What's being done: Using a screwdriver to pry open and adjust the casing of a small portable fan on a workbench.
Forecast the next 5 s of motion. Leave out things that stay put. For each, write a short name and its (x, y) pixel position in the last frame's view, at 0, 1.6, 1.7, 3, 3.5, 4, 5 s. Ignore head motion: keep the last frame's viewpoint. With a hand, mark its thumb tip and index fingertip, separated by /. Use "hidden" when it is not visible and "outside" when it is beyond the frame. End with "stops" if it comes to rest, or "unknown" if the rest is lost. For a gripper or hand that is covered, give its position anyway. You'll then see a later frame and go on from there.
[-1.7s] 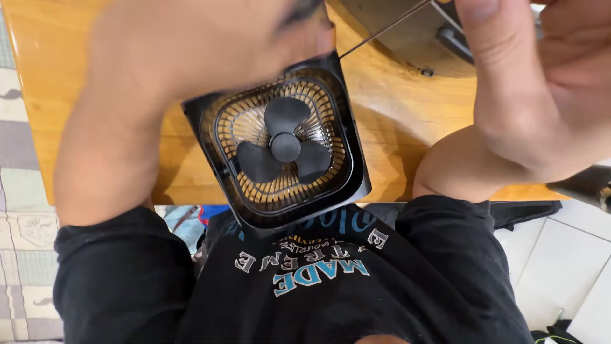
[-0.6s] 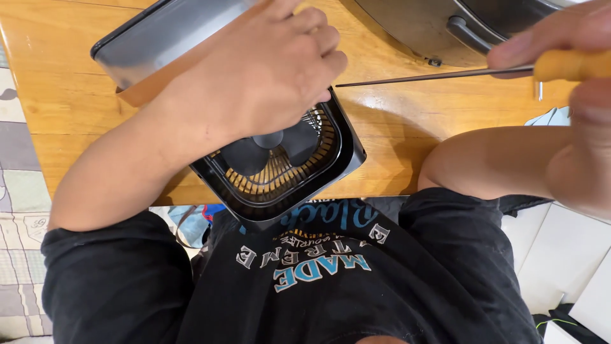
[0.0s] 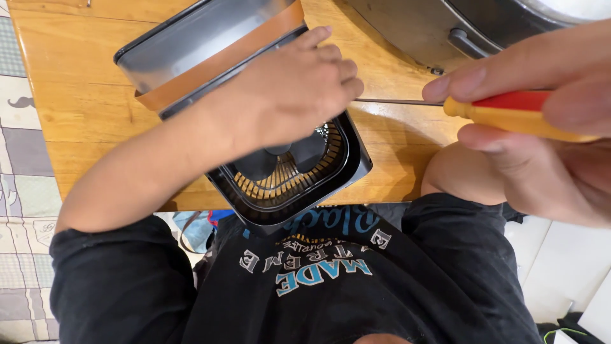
long screwdriver with red and yellow handle: (468, 108) (490, 47) (489, 44) (491, 69) (483, 77) stops
left hand: (328, 95)/(338, 96) (340, 68)/(357, 67) stops
right hand: (449, 125)/(511, 83) (565, 36)/(513, 29) (559, 35)/(517, 28) (518, 79)/(545, 30) (540, 90)/(534, 40) (519, 89)/(524, 52) (521, 96)/(535, 36)

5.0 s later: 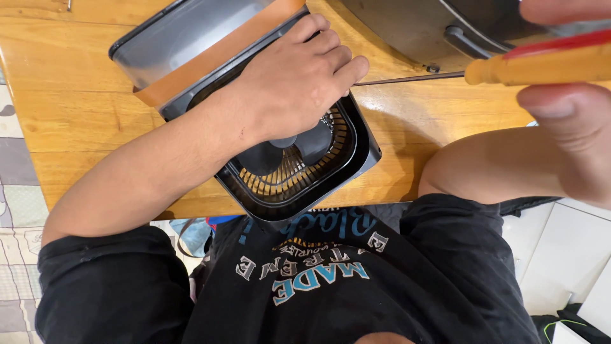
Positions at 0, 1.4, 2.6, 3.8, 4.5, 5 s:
long screwdriver with red and yellow handle: (477, 72) hidden (491, 78) (485, 61) (485, 54) (479, 53)

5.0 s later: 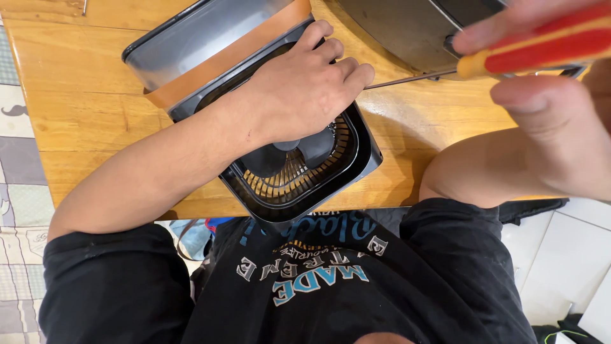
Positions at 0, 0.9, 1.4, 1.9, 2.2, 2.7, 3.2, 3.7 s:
long screwdriver with red and yellow handle: (473, 66) (463, 36) (465, 32) (459, 32) (460, 25) (462, 23) (463, 30) (476, 34)
right hand: (499, 67)/(492, 59) (489, 43)/(477, 16) (474, 33)/(466, 13) (465, 28)/(462, 14) (467, 23)/(463, 14) (470, 20)/(473, 17) (481, 28)/(462, 18) (475, 49)/(482, 39)

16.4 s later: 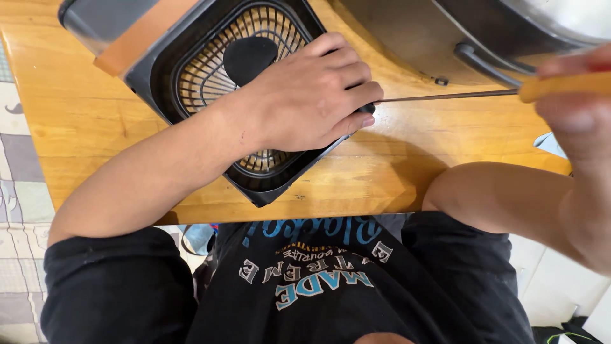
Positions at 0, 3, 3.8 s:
long screwdriver with red and yellow handle: (511, 93) hidden (525, 60)

